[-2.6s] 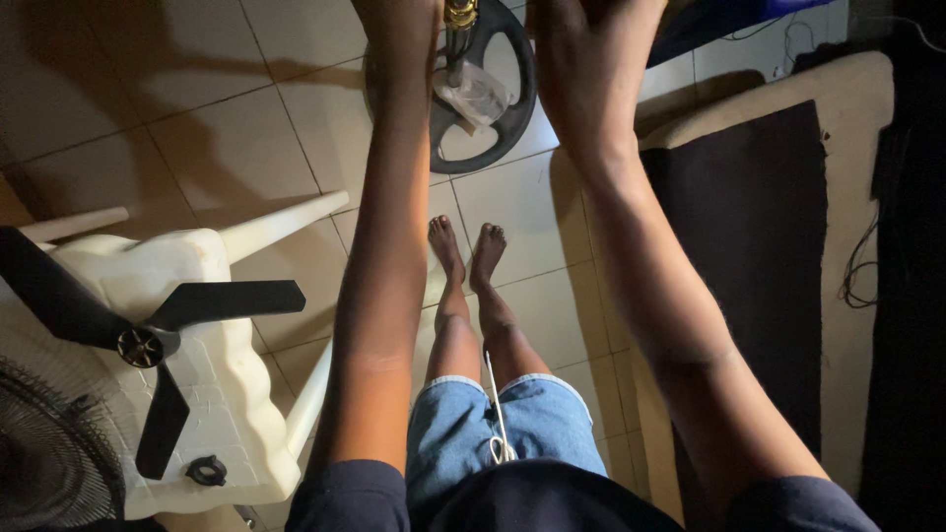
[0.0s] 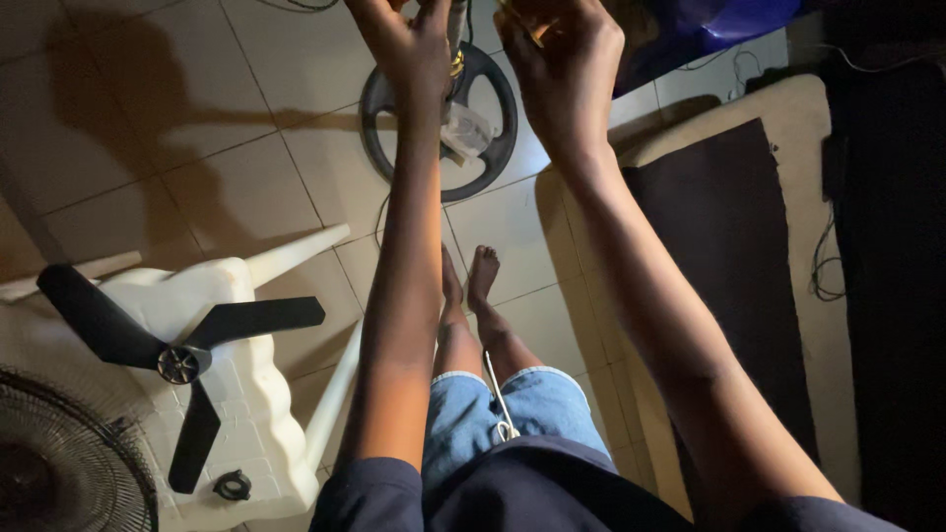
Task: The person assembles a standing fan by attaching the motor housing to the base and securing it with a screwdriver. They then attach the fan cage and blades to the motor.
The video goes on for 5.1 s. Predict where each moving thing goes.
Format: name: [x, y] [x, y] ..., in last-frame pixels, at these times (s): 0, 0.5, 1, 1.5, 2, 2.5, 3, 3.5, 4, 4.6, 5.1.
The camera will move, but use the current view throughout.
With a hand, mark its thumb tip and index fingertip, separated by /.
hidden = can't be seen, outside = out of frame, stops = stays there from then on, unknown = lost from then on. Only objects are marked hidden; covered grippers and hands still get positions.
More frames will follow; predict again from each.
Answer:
yellow-handled screwdriver: [514, 21] [505, 24] [483, 5] [490, 24] [501, 41] [502, 37] [502, 35] [503, 46] [498, 39] [502, 42] [500, 33]
right hand: [510, 13]/[523, 3] [497, 18]/outside [494, 10]/outside [492, 25]/outside [501, 49]/[503, 22] [505, 40]/[503, 19] [502, 31]/[506, 27] [493, 38]/[505, 36] [502, 31]/[509, 18] [499, 35]/[507, 35] [506, 36]/[523, 38]

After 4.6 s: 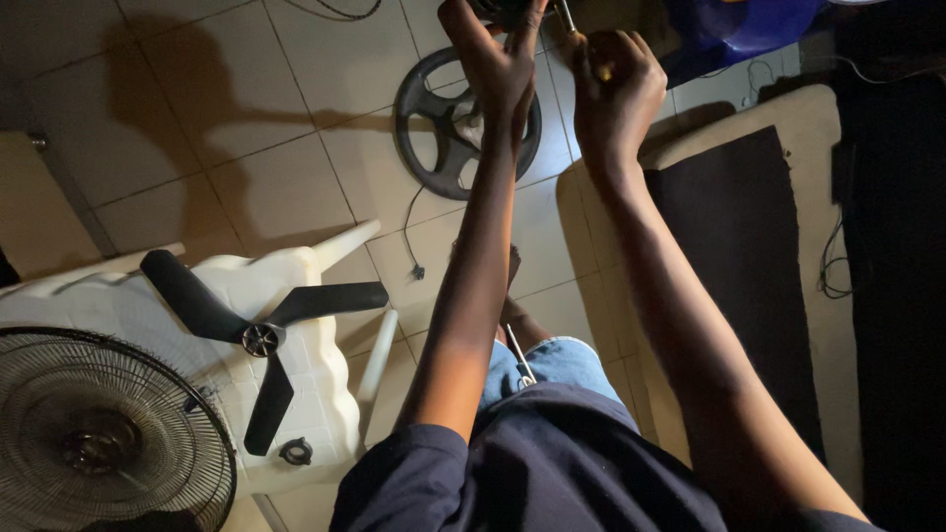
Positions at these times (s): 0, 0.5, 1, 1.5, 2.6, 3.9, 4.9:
yellow-handled screwdriver: [582, 47] [577, 38] [572, 33] [570, 34] [562, 46] [554, 41] [561, 56]
left hand: [539, 6]/outside [540, 7]/outside [537, 2]/outside [538, 5]/outside [529, 12]/outside [518, 17]/outside [525, 17]/outside
right hand: [580, 40]/[588, 41] [583, 41]/[600, 43] [581, 35]/[576, 53] [575, 40]/[581, 37] [569, 47]/[573, 51] [564, 41]/[554, 48] [567, 48]/[563, 53]

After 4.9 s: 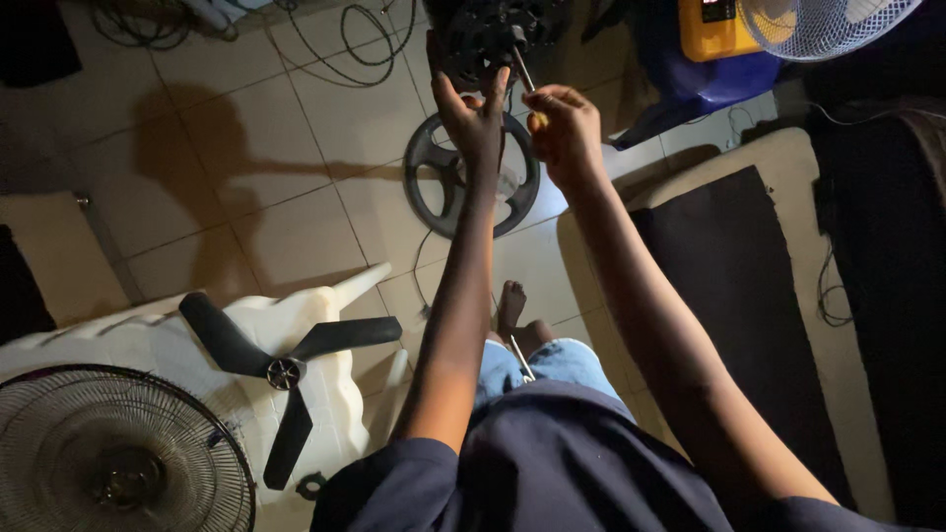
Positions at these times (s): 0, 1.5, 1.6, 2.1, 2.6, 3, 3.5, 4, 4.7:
yellow-handled screwdriver: [534, 100] [532, 133] [532, 138] [539, 142] [541, 150] [612, 117] [604, 102] stops
left hand: [505, 72]/[445, 57] [507, 105]/[534, 101] [506, 102]/[529, 105] [504, 81]/[516, 98] [499, 103]/[528, 92] [513, 92]/[540, 95] [550, 92]/[563, 104] stops
right hand: [539, 94]/[536, 98] [541, 129]/[535, 142] [543, 142]/[535, 151] [559, 144]/[550, 171] [557, 155]/[535, 179] [616, 134]/[598, 138] [610, 114]/[603, 121] [607, 114]/[591, 121] [614, 115]/[595, 127]

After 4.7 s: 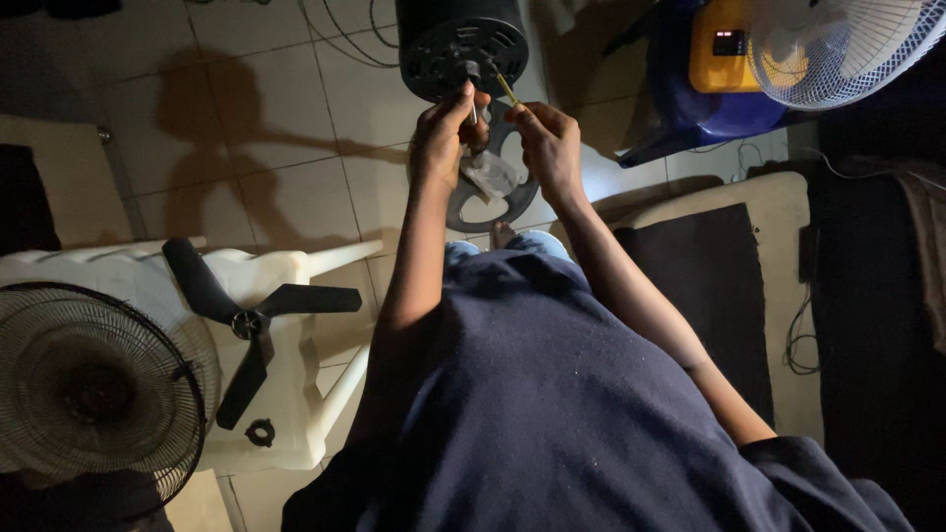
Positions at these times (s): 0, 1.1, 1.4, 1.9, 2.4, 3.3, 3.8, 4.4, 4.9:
yellow-handled screwdriver: [511, 98] [508, 99] [493, 101] [496, 102] [457, 236] [386, 270] [369, 277] [377, 276] [392, 262]
black rear wire fan grille: [93, 392] [93, 392] [93, 392] [93, 392] [93, 392] [93, 387] [116, 400] [111, 424] [42, 429]
front wire fan grille with gold hub: [89, 396] [89, 396] [89, 396] [89, 396] [89, 396] [118, 362] [139, 374] [146, 381] [148, 347]
left hand: [465, 86]/[483, 102] [474, 99]/[487, 117] [465, 96]/[481, 110] [470, 104]/[482, 128] [349, 291]/[369, 281] [239, 387]/[239, 378] [193, 422]/[218, 428] [156, 457]/[182, 460] [146, 478]/[153, 498]
right hand: [521, 108]/[509, 119] [519, 105]/[518, 117] [492, 103]/[500, 108] [510, 106]/[506, 115] [461, 234]/[464, 242] [386, 267]/[385, 272] [378, 279]/[374, 279] [385, 270]/[380, 281] [389, 247]/[386, 251]

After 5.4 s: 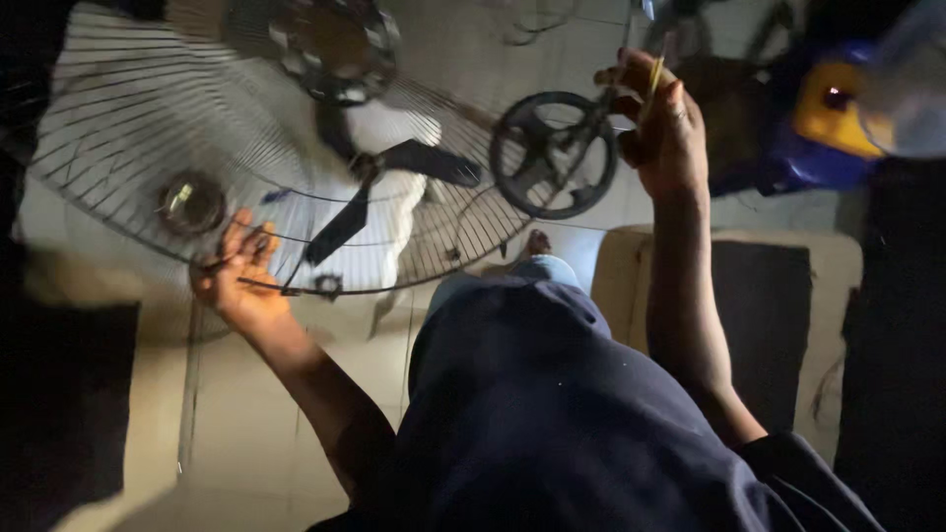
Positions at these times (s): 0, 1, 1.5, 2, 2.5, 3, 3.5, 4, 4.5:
yellow-handled screwdriver: [653, 80] [828, 128] [833, 120] [839, 110] [815, 103] [706, 128] [567, 182] [573, 182] [587, 146]
black rear wire fan grille: [334, 47] outside outside outside outside outside stops
black three-blade fan propeller: [367, 166] [367, 166] [367, 166] [367, 166] [367, 166] [367, 166] [356, 182] [385, 177] [381, 140]
left hand: [240, 259]/[217, 245] [542, 104]/[530, 58] [544, 93]/[531, 50] [544, 94]/[531, 53] [532, 67]/[526, 50] [448, 155]/[445, 142] [348, 196]/[344, 182] [379, 189]/[375, 187] [477, 174]/[473, 166]
right hand: [667, 91]/[636, 65] [798, 137]/[816, 129] [809, 128]/[824, 119] [813, 123]/[829, 113] [789, 106]/[806, 96] [691, 124]/[696, 122] [572, 183]/[570, 190] [573, 189]/[573, 195] [580, 174]/[577, 174]

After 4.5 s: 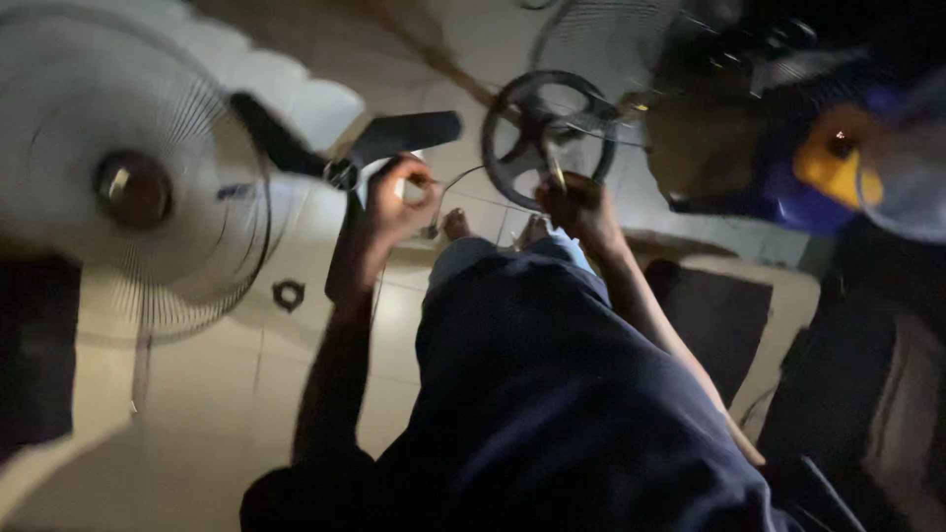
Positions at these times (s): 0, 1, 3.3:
yellow-handled screwdriver: [557, 171] [678, 146] hidden
black rear wire fan grille: [732, 52] [732, 52] [676, 45]
left hand: [433, 188]/[429, 180] [635, 149]/[642, 135] [573, 96]/[584, 98]
right hand: [545, 201]/[543, 199] [653, 146]/[646, 149] [733, 61]/[723, 73]

